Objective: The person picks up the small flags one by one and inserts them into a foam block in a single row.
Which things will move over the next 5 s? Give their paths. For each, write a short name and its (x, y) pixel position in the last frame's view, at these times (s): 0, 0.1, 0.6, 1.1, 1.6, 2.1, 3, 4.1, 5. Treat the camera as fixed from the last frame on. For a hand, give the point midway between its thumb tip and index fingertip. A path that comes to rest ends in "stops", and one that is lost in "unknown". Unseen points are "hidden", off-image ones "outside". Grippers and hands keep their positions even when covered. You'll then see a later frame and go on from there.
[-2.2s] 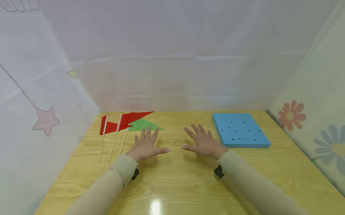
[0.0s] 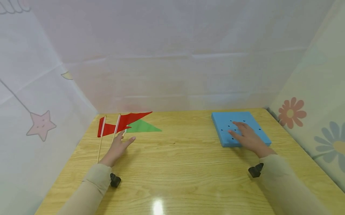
green pennant flag on a stick: (135, 127) (135, 127) (135, 127) (135, 127) (135, 127) (135, 126) (136, 125) (137, 107) (138, 101)
blue foam block with holes: (240, 128) (240, 128) (240, 128) (240, 128) (240, 128) (240, 128) (234, 129) (223, 128) (199, 129)
left hand: (132, 134) (132, 135) (129, 138) (121, 144) (119, 144) unknown
right hand: (235, 127) (240, 126) (261, 132) (268, 137) (268, 138) (269, 138) (260, 139) (247, 138) (220, 139)

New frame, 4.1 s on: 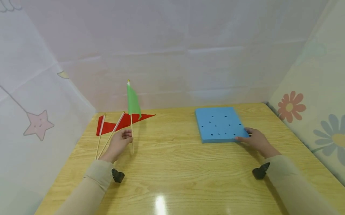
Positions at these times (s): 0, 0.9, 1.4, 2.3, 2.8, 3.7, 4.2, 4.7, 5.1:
green pennant flag on a stick: (133, 105) (134, 99) (139, 97) (155, 94) (167, 95) (166, 100) (167, 99) (156, 100) (157, 101)
blue foam block with holes: (220, 124) (196, 126) (191, 126) (186, 127) stops
left hand: (136, 135) (140, 128) (145, 126) (161, 120) (168, 118) (168, 120) (169, 122) (166, 120) (157, 120)
right hand: (245, 134) (219, 135) (213, 134) (207, 135) (207, 135) unknown

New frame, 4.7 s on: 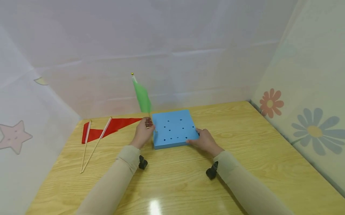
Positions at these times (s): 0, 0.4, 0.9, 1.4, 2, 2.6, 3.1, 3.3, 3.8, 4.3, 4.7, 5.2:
red pennant flag on a stick: (113, 125) (113, 125) (113, 125) (113, 125) (113, 125) (113, 125) (113, 125) (113, 125) (112, 126) (117, 125) (109, 108) hidden
left hand: (156, 122) (146, 123) (130, 129) (113, 134) (96, 144) (91, 150) (90, 155) (90, 157) (91, 161) (95, 158) (104, 147) unknown

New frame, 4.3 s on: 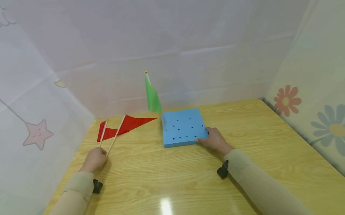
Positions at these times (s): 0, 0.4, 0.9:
red pennant flag on a stick: (127, 124) (120, 108) hidden
left hand: (107, 155) (115, 145) unknown

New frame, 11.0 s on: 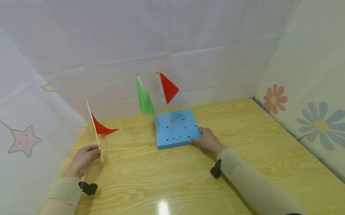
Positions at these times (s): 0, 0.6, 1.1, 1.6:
red pennant flag on a stick: (99, 128) (103, 108) (116, 93) hidden
left hand: (103, 149) (120, 134) (137, 126) unknown

